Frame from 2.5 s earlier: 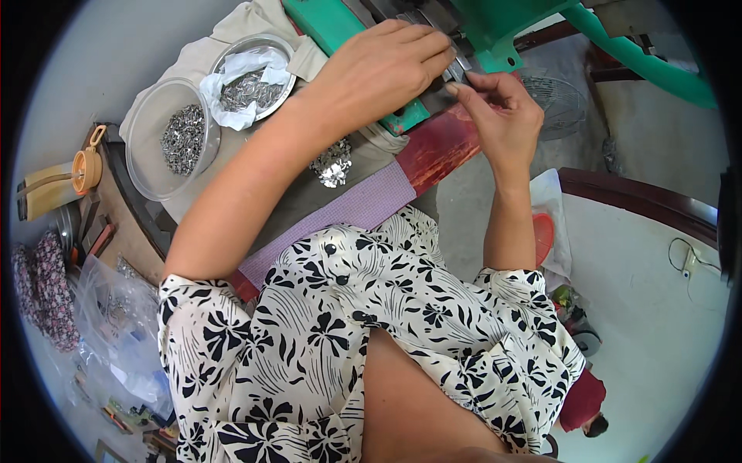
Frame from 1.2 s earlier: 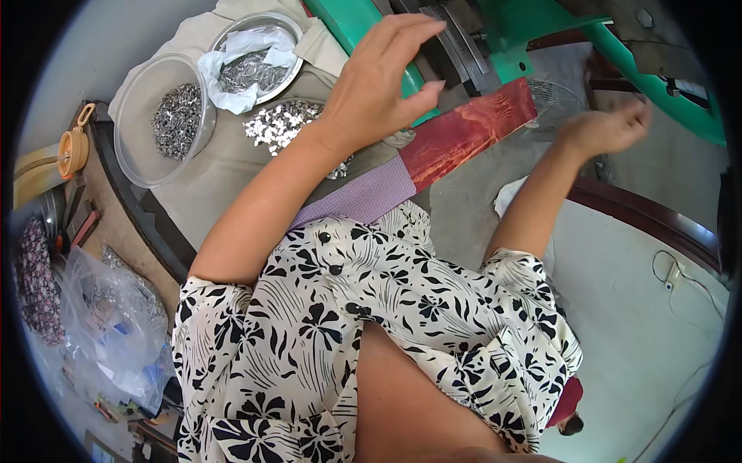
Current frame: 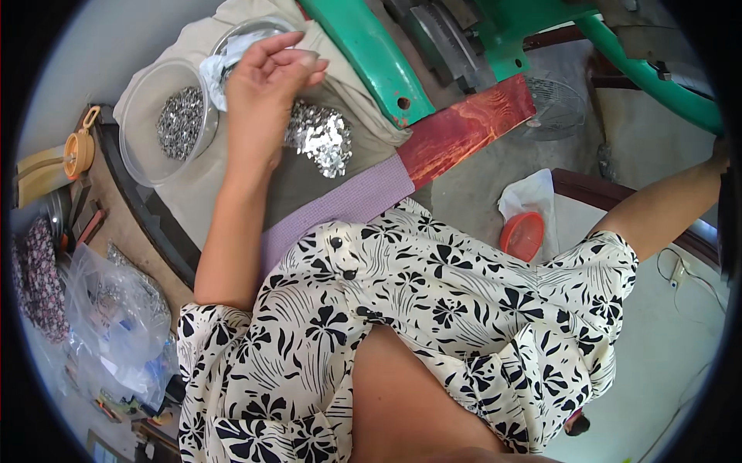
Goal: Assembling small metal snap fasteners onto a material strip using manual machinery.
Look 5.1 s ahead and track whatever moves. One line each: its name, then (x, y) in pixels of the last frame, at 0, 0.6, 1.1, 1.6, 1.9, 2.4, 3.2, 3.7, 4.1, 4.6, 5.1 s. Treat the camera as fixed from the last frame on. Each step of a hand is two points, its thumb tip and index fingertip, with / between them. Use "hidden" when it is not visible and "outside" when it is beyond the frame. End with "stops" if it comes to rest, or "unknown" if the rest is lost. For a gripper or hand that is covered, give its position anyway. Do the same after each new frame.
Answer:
green press handwheel: hidden hidden (628, 32) (681, 72) stops
thin metal pin: hidden hidden hidden hidden hidden hidden (248, 65) (274, 46) (486, 28) (469, 27) (468, 26)
left hand: (307, 56)/(300, 36) (254, 159)/(254, 150) (248, 184)/(244, 178) (271, 160)/(268, 152) (278, 158)/(275, 150) (280, 160)/(277, 155) (245, 71)/(242, 70) (259, 57)/(249, 56) (320, 77)/(315, 43) (335, 93)/(328, 49) (337, 94)/(324, 43)

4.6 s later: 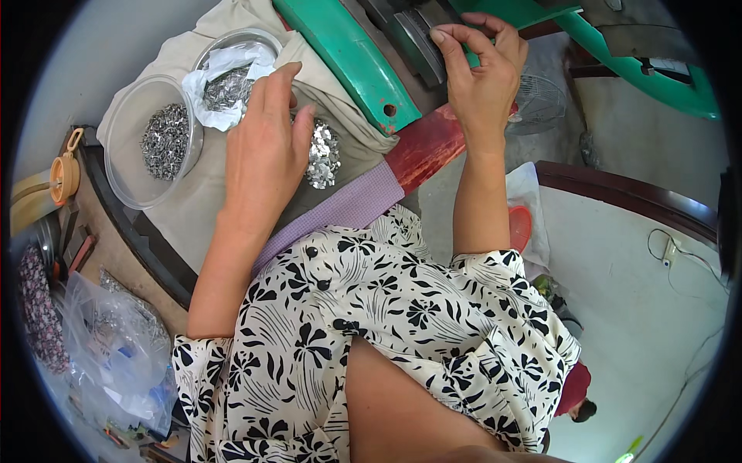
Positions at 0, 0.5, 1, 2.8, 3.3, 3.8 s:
slotted metal jig bar: (427, 43) (427, 43) (427, 43) (370, 45) (364, 34) (374, 29)
green press handwheel: (649, 56) (649, 56) (649, 56) hidden hidden (630, 39)
left hand: (305, 110)/(295, 69) (307, 111)/(291, 63) (316, 114)/(306, 70) (374, 72)/(340, 12) (371, 57)/(337, 3) (375, 50)/outside

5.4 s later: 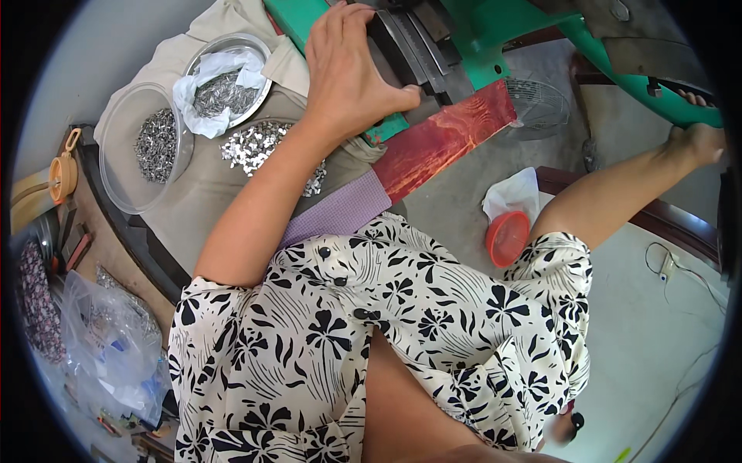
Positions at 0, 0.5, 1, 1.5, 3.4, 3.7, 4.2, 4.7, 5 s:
slotted metal jig bar: (417, 49) (419, 52) (428, 64) (335, 121) (302, 225) (302, 225) (302, 225) (302, 225) (309, 222)
green press handwheel: (655, 69) (593, 37) stops
flat dark metal strip: hidden hidden hidden (339, 122) hidden (386, 169) stops
left hand: (397, 83)/(372, 13) (410, 86)/(379, 6) (411, 102)/(404, 57) (318, 99)/(341, 95) (275, 163)/(270, 154) (271, 187)/(263, 176) (258, 193)/(255, 184) (266, 188)/(262, 179) (268, 190)/(263, 182)

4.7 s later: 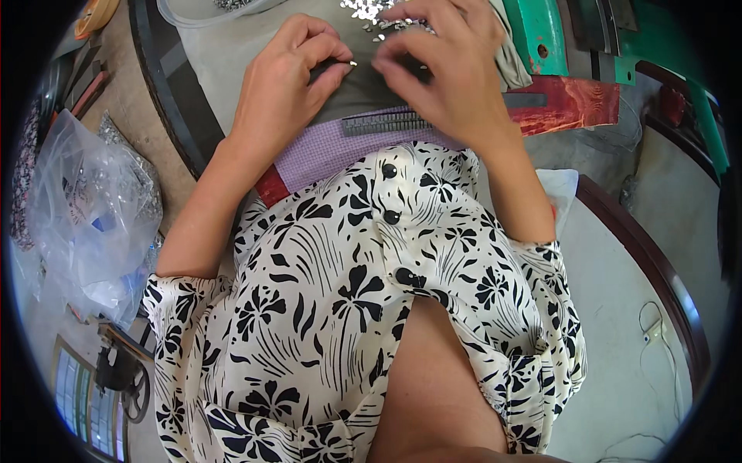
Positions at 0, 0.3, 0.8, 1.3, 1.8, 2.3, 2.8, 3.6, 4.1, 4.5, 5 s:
left hand: (338, 67)/(338, 54) (339, 69)/(337, 58) (330, 73)/(339, 60) (335, 60)/(332, 50) (333, 57)/(331, 47) (345, 131)/(340, 123) (346, 137)/(340, 113) (350, 138)/(344, 116) (349, 145)/(347, 125) (353, 126)/(351, 102) (359, 33)/(359, 22)
right hand: (384, 66)/(393, 59) (383, 126)/(384, 122) (378, 129)/(381, 120) (383, 29)/(388, 23) (393, 121)/(396, 114) (394, 44)/(401, 34) (381, 113)/(383, 108) (408, 109)/(403, 100) (400, 110)/(403, 105) (397, 121)/(394, 110) (393, 38)/(397, 30)

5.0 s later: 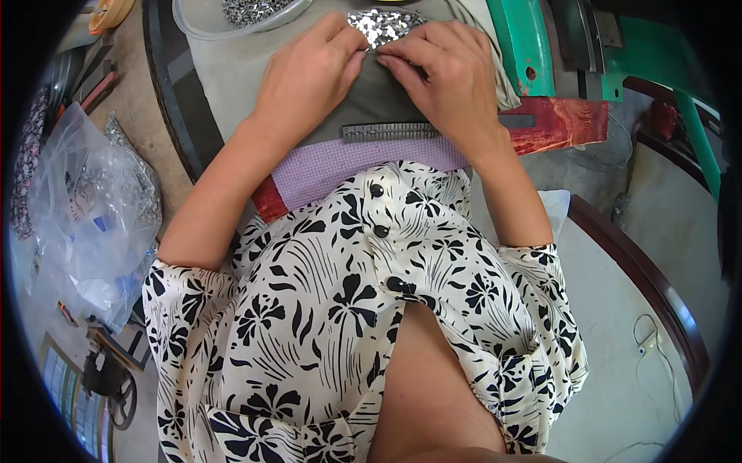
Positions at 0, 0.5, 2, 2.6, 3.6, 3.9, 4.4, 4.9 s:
left hand: (356, 57)/(356, 46) (331, 82)/(328, 73) (361, 119)/(363, 101) (372, 75)/(367, 66) (345, 96)/(346, 84) (348, 97)/(346, 87) (345, 113)/(342, 105) (384, 135)/(380, 125)
right hand: (388, 62)/(392, 55) (382, 56)/(388, 48) (410, 87)/(414, 79) (416, 90)/(417, 82) (403, 87)/(406, 78) (405, 133)/(414, 129) (419, 98)/(426, 89) (401, 74)/(411, 70)

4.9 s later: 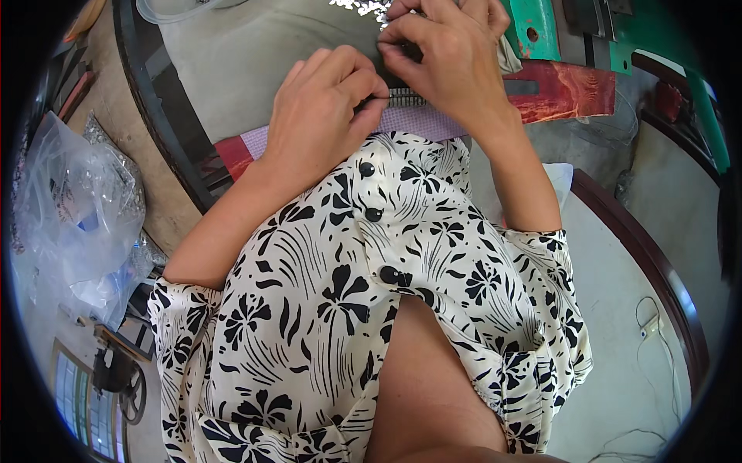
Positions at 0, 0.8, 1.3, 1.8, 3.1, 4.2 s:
slotted metal jig bar: (383, 98) (371, 101) (355, 110) (355, 108) stops
left hand: (374, 104)/(369, 93) (360, 120)/(356, 97) (338, 16)/(338, 5) (333, 25)/(329, 17) (354, 74)/(350, 62) (374, 110)/(370, 100)
right hand: (389, 37)/(400, 33) (392, 24)/(399, 19) (385, 53)/(395, 45) (399, 113)/(404, 107) (408, 62)/(418, 55) (413, 80)/(417, 72)

